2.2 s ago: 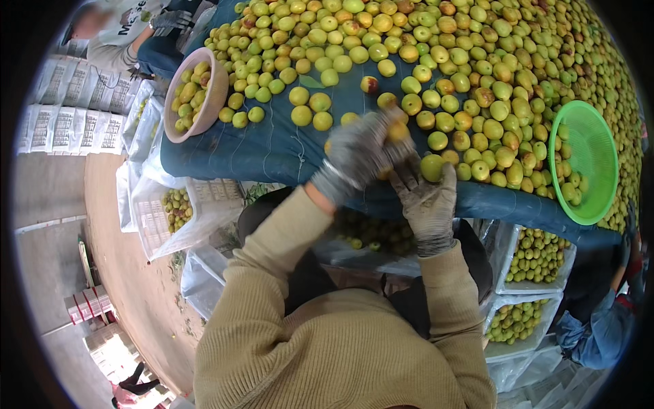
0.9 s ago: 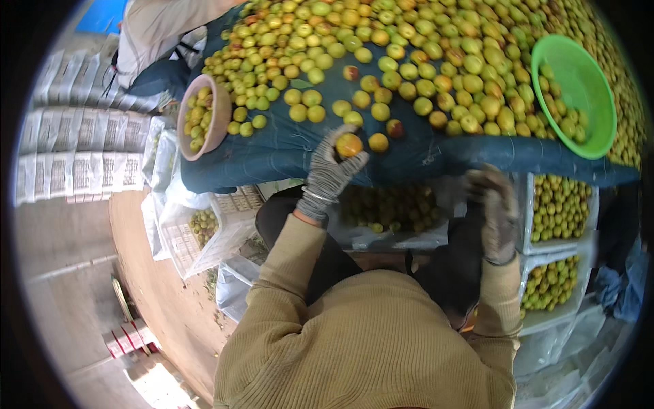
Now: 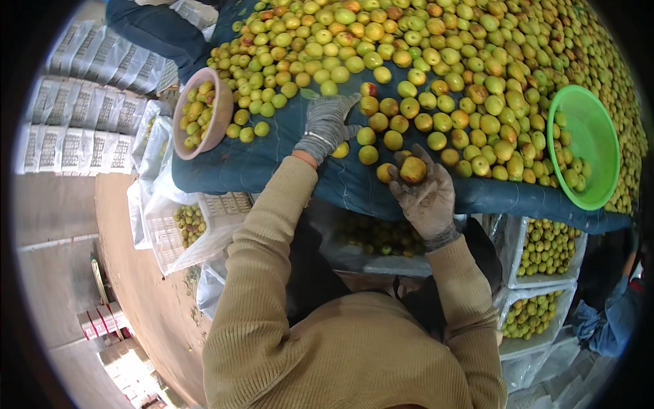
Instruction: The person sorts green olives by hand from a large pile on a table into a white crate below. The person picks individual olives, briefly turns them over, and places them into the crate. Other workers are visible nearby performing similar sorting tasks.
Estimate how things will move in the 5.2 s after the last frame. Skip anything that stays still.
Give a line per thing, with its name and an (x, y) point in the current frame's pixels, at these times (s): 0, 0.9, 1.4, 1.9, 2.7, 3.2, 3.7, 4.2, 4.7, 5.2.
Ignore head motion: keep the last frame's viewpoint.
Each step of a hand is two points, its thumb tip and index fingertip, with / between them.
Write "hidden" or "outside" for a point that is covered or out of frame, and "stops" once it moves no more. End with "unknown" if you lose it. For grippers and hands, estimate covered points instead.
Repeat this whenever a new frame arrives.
orange-yellow olive: (413, 170) (412, 197) (412, 198) (499, 181) hidden hidden hidden hidden hidden hidden
yellow-green olive: hidden (346, 124) (363, 117) (504, 152) hidden hidden hidden hidden hidden hidden
reddish olive: hidden hidden hidden (367, 119) (367, 119) (367, 119) (375, 118) (384, 171) (281, 200) hidden
red-blotched olive: (403, 157) (403, 157) (403, 157) (403, 157) (421, 167) (433, 174) (439, 187) hidden hidden hidden
yellow-green olive: hidden hidden hidden (372, 137) (372, 137) (403, 161) (430, 209) (526, 248) hidden hidden
left hand: (358, 130)/(356, 94) (389, 190)/(382, 169) (362, 116)/(363, 108) (310, 129)/(311, 114) (329, 127)/(328, 114) (402, 164)/(398, 140) (380, 129)/(376, 106) (367, 166)/(381, 149) (255, 196)/(272, 187) (229, 187)/(235, 173)
right hand: (438, 162)/(415, 148) (431, 165)/(417, 164) (418, 168)/(419, 151) (525, 153)/(501, 137) (401, 162)/(401, 151) (443, 163)/(435, 155) (459, 180)/(433, 176) (545, 245)/(535, 236) (546, 241)/(536, 224) (536, 194)/(527, 176)

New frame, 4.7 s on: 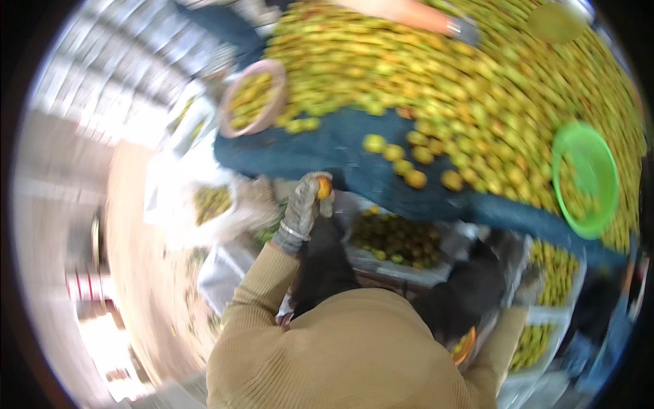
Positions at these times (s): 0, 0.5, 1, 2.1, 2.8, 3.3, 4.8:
yellow-green olive: (374, 143) (374, 143) (376, 155) (448, 188) (477, 180) (490, 188) hidden
yellow olive: hidden hidden hidden (433, 122) (445, 141) (472, 186) hidden
left hand: (300, 181)/(314, 177) (273, 172)/(279, 161) (375, 169)/(373, 145) (436, 152)/(438, 125) (435, 132)/(449, 132) (475, 193)/(475, 168) (488, 138)/(488, 117)
right hand: (546, 266)/(538, 251) (538, 211)/(532, 197) (452, 187)/(452, 177) (455, 176)/(449, 168) (498, 180)/(473, 163) (509, 193)/(484, 173) (532, 254)/(528, 240)

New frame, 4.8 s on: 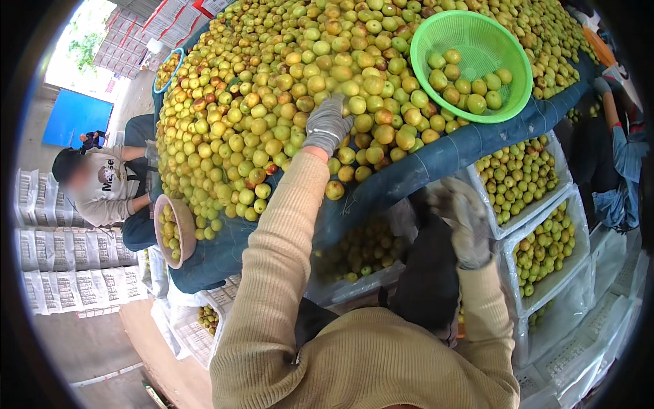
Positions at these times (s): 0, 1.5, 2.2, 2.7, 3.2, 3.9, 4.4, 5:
handful of yellow-brown olives: hidden (397, 148) (405, 130) (397, 137) (487, 240) hidden hidden hidden
yellow olive: hidden hidden hidden (368, 73) (487, 221) hidden hidden hidden
left hand: (351, 118)/(339, 98) (353, 50)/(343, 35) (372, 55)/(366, 50) (381, 72)/(373, 63) (344, 139)/(349, 134) (282, 210)/(285, 203) (270, 198)/(250, 181) (271, 210)/(261, 196)
right hand: (458, 194)/(448, 181) (425, 129)/(397, 125) (443, 114)/(406, 103) (434, 111)/(403, 98) (518, 234)/(492, 208) (505, 289)/(504, 287) (374, 204)/(372, 184) (334, 203)/(339, 171)

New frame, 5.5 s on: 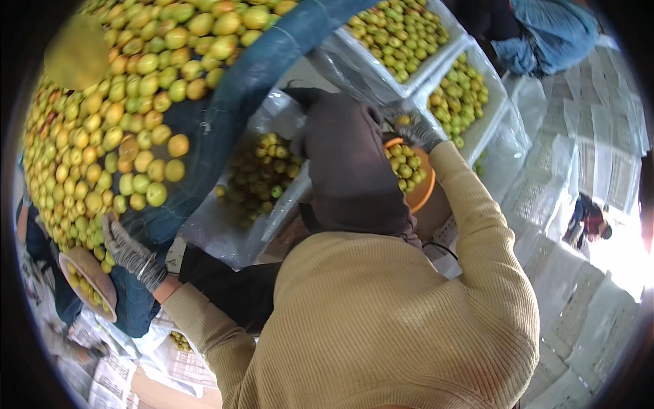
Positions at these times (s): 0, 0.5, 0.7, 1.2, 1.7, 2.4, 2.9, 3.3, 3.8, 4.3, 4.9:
yellow-green olive: hidden hidden hidden hidden hidden hidden (178, 170) outside hidden hidden hidden
yellow olive: hidden hidden hidden hidden hidden hidden hidden hidden hidden (183, 160) (181, 137)
green olive: hidden hidden hidden (125, 187) (125, 187) (125, 187) (125, 187) (125, 187) (142, 184) (160, 176) (154, 156)
left hand: (112, 224)/(106, 217) (119, 219)/(112, 213) (122, 223)/(105, 216) (120, 226)/(101, 215) (127, 214)/(118, 202) (188, 197)/(160, 183) (186, 188)/(159, 176) (139, 189)/(124, 180) (141, 194)/(135, 179) (148, 188)/(148, 173) (167, 159)/(142, 156)
right hand: (392, 128)/(394, 118) (420, 128)/(419, 125) (382, 64)/(378, 53) (191, 129)/(183, 118) (187, 117)/(181, 108) (186, 143)/(181, 136) (160, 159)/(166, 159) outside (174, 159)/(161, 138) (179, 169)/(180, 148) (187, 128)/(171, 126)

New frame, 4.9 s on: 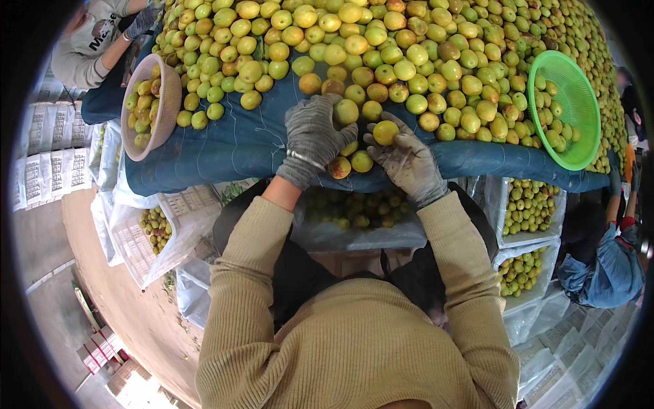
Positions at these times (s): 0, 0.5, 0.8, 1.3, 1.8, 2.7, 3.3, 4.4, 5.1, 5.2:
yellow olive: (385, 132) (544, 110) hidden hidden hidden hidden hidden hidden hidden hidden
green olive: (345, 111) (324, 129) (324, 129) (324, 129) (333, 144) hidden hidden hidden hidden hidden
bunch of yellow and orange olives: hidden (345, 129) (345, 129) (350, 130) (361, 151) hidden hidden hidden hidden hidden
bunch of green and yellow olives: hidden hidden hidden hidden hidden (377, 75) (359, 113) (364, 121) stops
green olive: hidden hidden hidden hidden hidden hidden hidden (306, 119) (294, 98) (308, 107)
left hand: (357, 130)/(340, 101) (303, 90)/(306, 68) (313, 106)/(316, 75) (317, 93)/(333, 68) (351, 121)/(362, 98) (371, 77)/(366, 45) (330, 139)/(328, 101) (387, 165)/(376, 133) (292, 103)/(294, 91) (286, 105)/(310, 98)
right hand: (400, 135)/(385, 115) (556, 107)/(538, 89) (559, 111)/(542, 94) (388, 116)/(387, 87) (376, 135)/(380, 103) (381, 105)/(398, 71) (379, 158)/(389, 113) (398, 160)/(371, 161) (399, 163)/(389, 147) (404, 161)/(390, 145)

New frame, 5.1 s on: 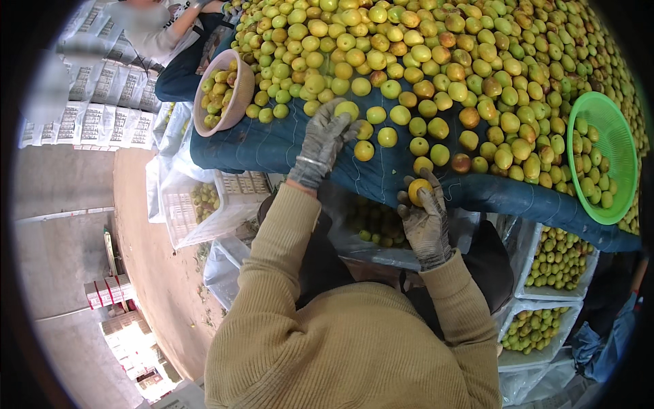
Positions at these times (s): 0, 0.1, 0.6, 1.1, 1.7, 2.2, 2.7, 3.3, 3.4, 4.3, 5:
bunch of green and yellow olives: (399, 136) (399, 136) (399, 136) (399, 136) (399, 136) (409, 164) hidden hidden hidden hidden hidden
orange-yellow olive: (419, 190) (422, 187) (444, 178) hidden hidden hidden hidden hidden hidden hidden hidden
green olive: (346, 111) (355, 121) (417, 177) (390, 207) hidden hidden hidden hidden hidden hidden hidden
yellow-green olive: hidden hidden hidden hidden hidden hidden hidden (460, 148) (462, 153) (568, 253) hidden
left hand: (345, 116)/(349, 106) (338, 116)/(360, 114) (418, 185)/(415, 161) (397, 207)/(395, 197) (374, 170)/(366, 145) (396, 160)/(393, 132) (379, 137)/(381, 126) (426, 122)/(429, 101) (429, 124)/(431, 101) (386, 64)/(373, 43) (344, 80)/(332, 57)
right hand: (427, 185)/(423, 170) (432, 183)/(424, 168) (461, 176)/(434, 165) (608, 182)/(591, 154) (448, 175)/(439, 169) (430, 167)/(442, 143) (418, 144)/(430, 126) (462, 148)/(463, 137) (469, 153)/(468, 141) (584, 258)/(579, 240) (581, 240)/(582, 221)

